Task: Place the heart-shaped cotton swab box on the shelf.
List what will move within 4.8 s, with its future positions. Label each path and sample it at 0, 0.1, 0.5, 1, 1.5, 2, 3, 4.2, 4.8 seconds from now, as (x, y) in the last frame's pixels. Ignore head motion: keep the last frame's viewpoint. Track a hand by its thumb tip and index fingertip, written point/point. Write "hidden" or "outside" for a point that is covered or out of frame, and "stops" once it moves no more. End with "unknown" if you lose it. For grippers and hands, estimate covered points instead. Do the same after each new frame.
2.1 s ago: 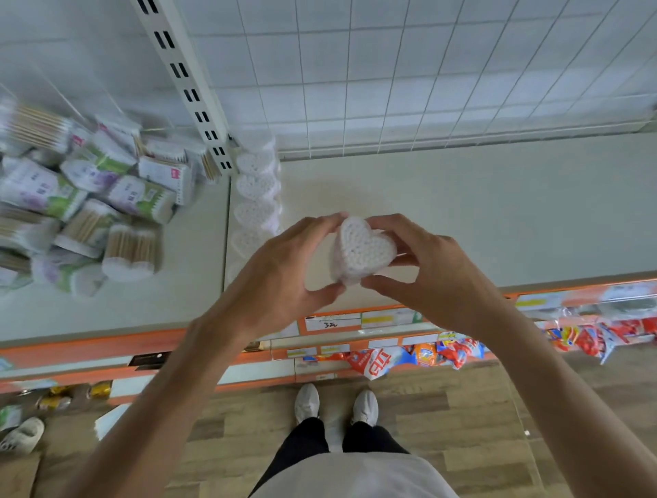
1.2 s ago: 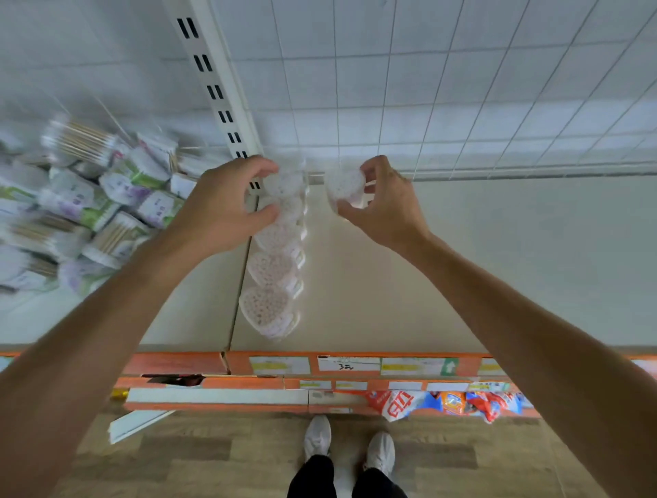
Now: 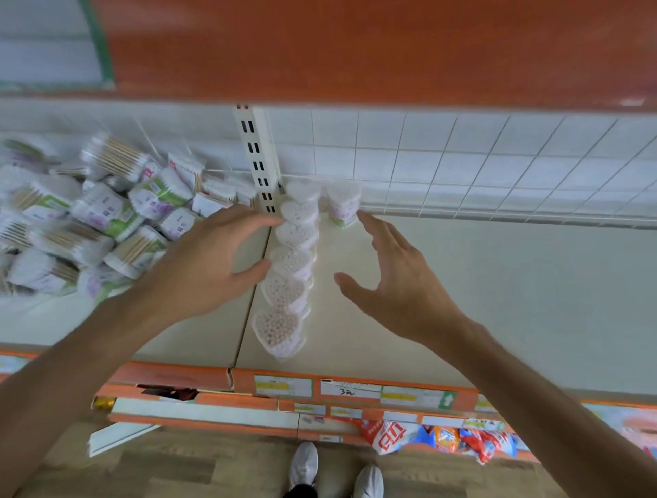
heart-shaped cotton swab box: (168, 279) (168, 279) (168, 279) (168, 279) (164, 287) (164, 281) (144, 317) (150, 314) (302, 226)
heart-shaped cotton swab box: (103, 283) (103, 283) (103, 283) (103, 283) (98, 291) (99, 298) (103, 311) (111, 323) (241, 237)
left hand: (271, 258)/(279, 220) (267, 280)/(274, 239) (159, 346)/(166, 293) (45, 336)/(58, 293) (100, 311)/(90, 283) (98, 326)/(104, 290) (93, 346)/(94, 282) (104, 327)/(107, 291) (244, 260)/(229, 207)
right hand: (337, 272)/(358, 206) (332, 277)/(350, 212) (225, 306)/(226, 246) (122, 310)/(136, 267) (133, 313)/(142, 270) (141, 308)/(147, 276) (124, 341)/(130, 289) (135, 327)/(157, 280) (287, 240)/(322, 200)

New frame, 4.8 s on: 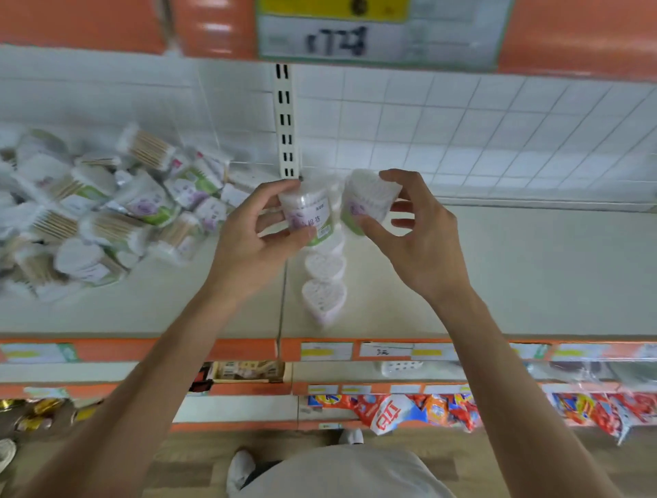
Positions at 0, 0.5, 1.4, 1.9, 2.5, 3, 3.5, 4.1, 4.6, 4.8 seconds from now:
heart-shaped cotton swab box: (368, 200) (384, 231) (364, 204) (366, 206) (365, 202) stops
heart-shaped cotton swab box: (307, 213) (347, 232) (348, 224) (360, 220) (398, 220) (382, 231) (367, 229) (365, 222) stops
left hand: (314, 231)/(301, 186) (355, 252)/(340, 210) (357, 241)/(337, 204) (369, 237)/(352, 198) (405, 242)/(394, 198) (336, 246)/(330, 199) (309, 264)/(301, 222) (311, 269)/(308, 228) (213, 262)/(213, 221) (146, 273)/(145, 228)
right hand: (357, 211)/(382, 179) (375, 242)/(390, 214) (357, 219)/(378, 190) (354, 225)/(380, 191) (403, 230)/(414, 196) (375, 241)/(394, 216) (361, 239)/(379, 215) (363, 238)/(383, 204) (256, 245)/(273, 202) (185, 253)/(206, 213)

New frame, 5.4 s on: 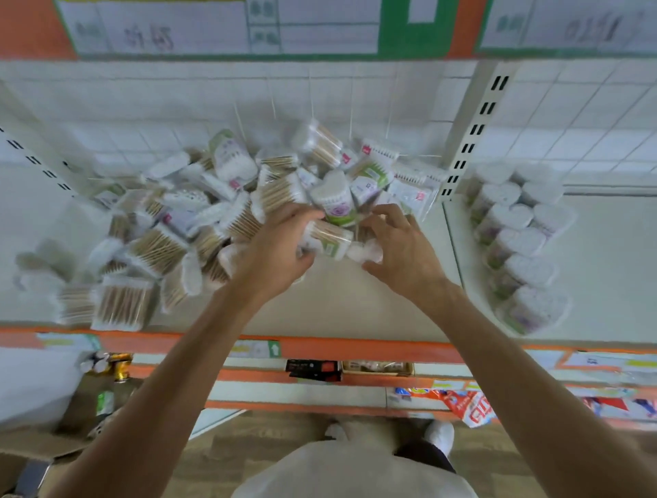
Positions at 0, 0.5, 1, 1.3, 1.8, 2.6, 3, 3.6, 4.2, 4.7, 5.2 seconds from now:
heart-shaped cotton swab box: (364, 246) (398, 290) (400, 289) (400, 290) (509, 247) (619, 260) (565, 254) (566, 242) stops
heart-shaped cotton swab box: (326, 239) (348, 272) (359, 281) (357, 280) (436, 248) (624, 266) (612, 274) (602, 269) outside (629, 276) (582, 275)
left hand: (311, 251)/(320, 215) (355, 288)/(354, 256) (361, 300)/(365, 265) (360, 299)/(365, 262) (443, 278)/(436, 223) (647, 292)/(624, 240) (634, 297)/(613, 247) (623, 288)/(604, 240) outside (612, 300)/(608, 243) (591, 299)/(581, 249)
right hand: (365, 264)/(364, 222) (412, 287)/(414, 270) (392, 311)/(404, 277) (392, 310)/(405, 278) (499, 277)/(527, 222) (612, 281)/(630, 242) (560, 277)/(571, 237) (569, 271)/(582, 220) outside (638, 299)/(639, 252) (585, 297)/(591, 257)

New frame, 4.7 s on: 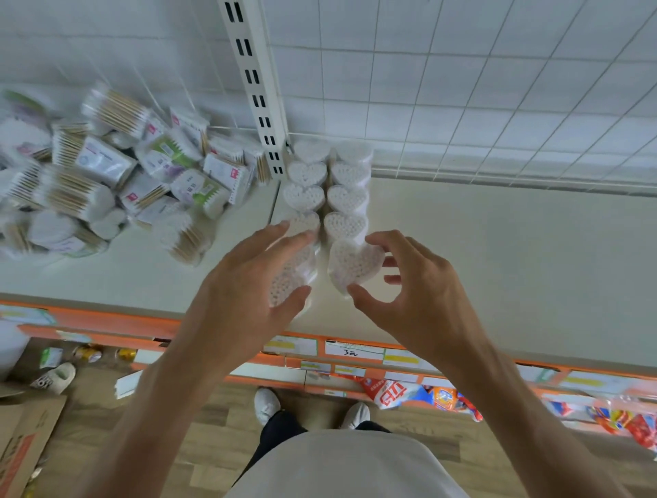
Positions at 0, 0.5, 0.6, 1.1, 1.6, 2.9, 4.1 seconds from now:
heart-shaped cotton swab box: (355, 264) (342, 261) stops
heart-shaped cotton swab box: (65, 234) (65, 234) (65, 234) (65, 234) (65, 234) (68, 237) (110, 262)
heart-shaped cotton swab box: (184, 235) (184, 235) (184, 235) (184, 235) (184, 235) (147, 242) (157, 248)
left hand: (307, 288)/(311, 227) (297, 286)/(300, 233) (296, 285)/(299, 235) (283, 297)/(286, 251) (199, 287)/(195, 227) (54, 252)/(44, 220) (102, 276)/(98, 228)
right hand: (347, 288)/(365, 240) (331, 284)/(349, 243) (330, 284)/(351, 241) (337, 294)/(359, 245) (267, 286)/(281, 241) (102, 254)/(140, 221) (132, 249)/(158, 221)

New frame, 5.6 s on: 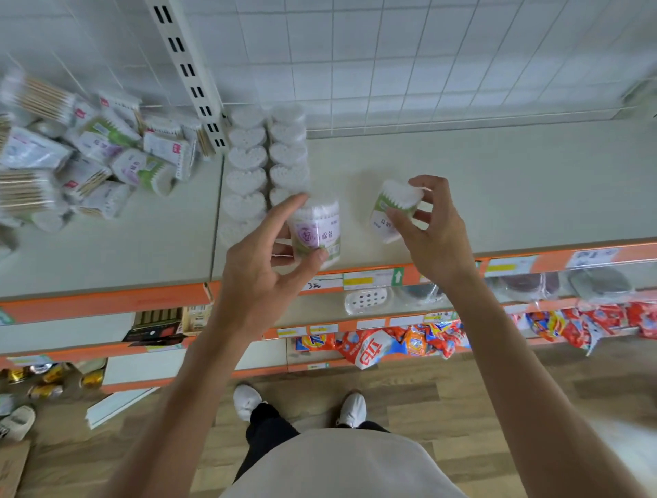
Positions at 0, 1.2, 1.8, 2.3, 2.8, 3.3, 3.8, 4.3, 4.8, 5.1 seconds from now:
heart-shaped cotton swab box: (315, 232) (323, 265) (296, 233) stops
heart-shaped cotton swab box: (396, 209) (410, 207) (410, 207) (410, 207) (392, 210) (409, 242) (405, 245) (380, 186) (333, 132) (329, 124)
left hand: (323, 251)/(304, 196) (334, 296)/(308, 246) (238, 256)/(219, 205) (240, 248)/(224, 201) (297, 249)/(288, 202) (411, 272)/(392, 214) (420, 273)/(405, 215) (346, 212)/(344, 169) (290, 181)/(288, 147) (285, 171)/(284, 137)
right hand: (392, 211)/(410, 185) (317, 279)/(330, 241) (289, 250)/(308, 213) (320, 228)/(342, 186) (381, 212)/(389, 189) (434, 242)/(437, 208) (421, 281)/(429, 212) (374, 208)/(393, 160) (323, 144)/(344, 124) (323, 138)/(340, 119)

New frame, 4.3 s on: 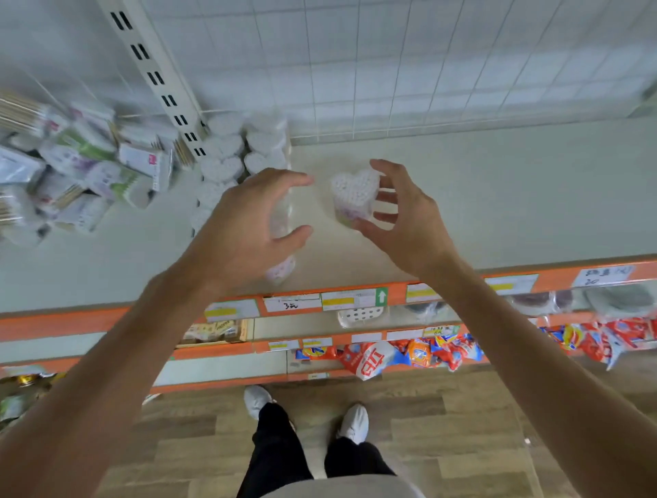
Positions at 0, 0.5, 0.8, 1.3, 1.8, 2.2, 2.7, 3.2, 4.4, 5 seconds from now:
heart-shaped cotton swab box: (355, 196) (314, 136) (311, 128) stops
heart-shaped cotton swab box: outside outside outside outside outside outside outside outside (7, 245) (41, 240)
heart-shaped cotton swab box: (118, 183) (118, 183) (118, 183) (118, 183) (118, 183) (118, 183) (118, 183) (118, 183) (101, 224) (90, 230)
left hand: (312, 227)/(311, 179) (255, 192)/(253, 156) (250, 182)/(249, 146) (264, 171)/(263, 135) (262, 180)/(262, 142) (221, 272)/(223, 226) (44, 282)/(43, 238) outside outside/(8, 214) (36, 256)/(29, 217)
right hand: (349, 220)/(370, 167) (303, 149)/(327, 127) (304, 143)/(323, 122) (301, 143)/(325, 117) (308, 159)/(338, 109) (272, 254)/(276, 176) (50, 281)/(58, 202) outside/(1, 187) (77, 249)/(85, 197) (68, 245)/(78, 209)

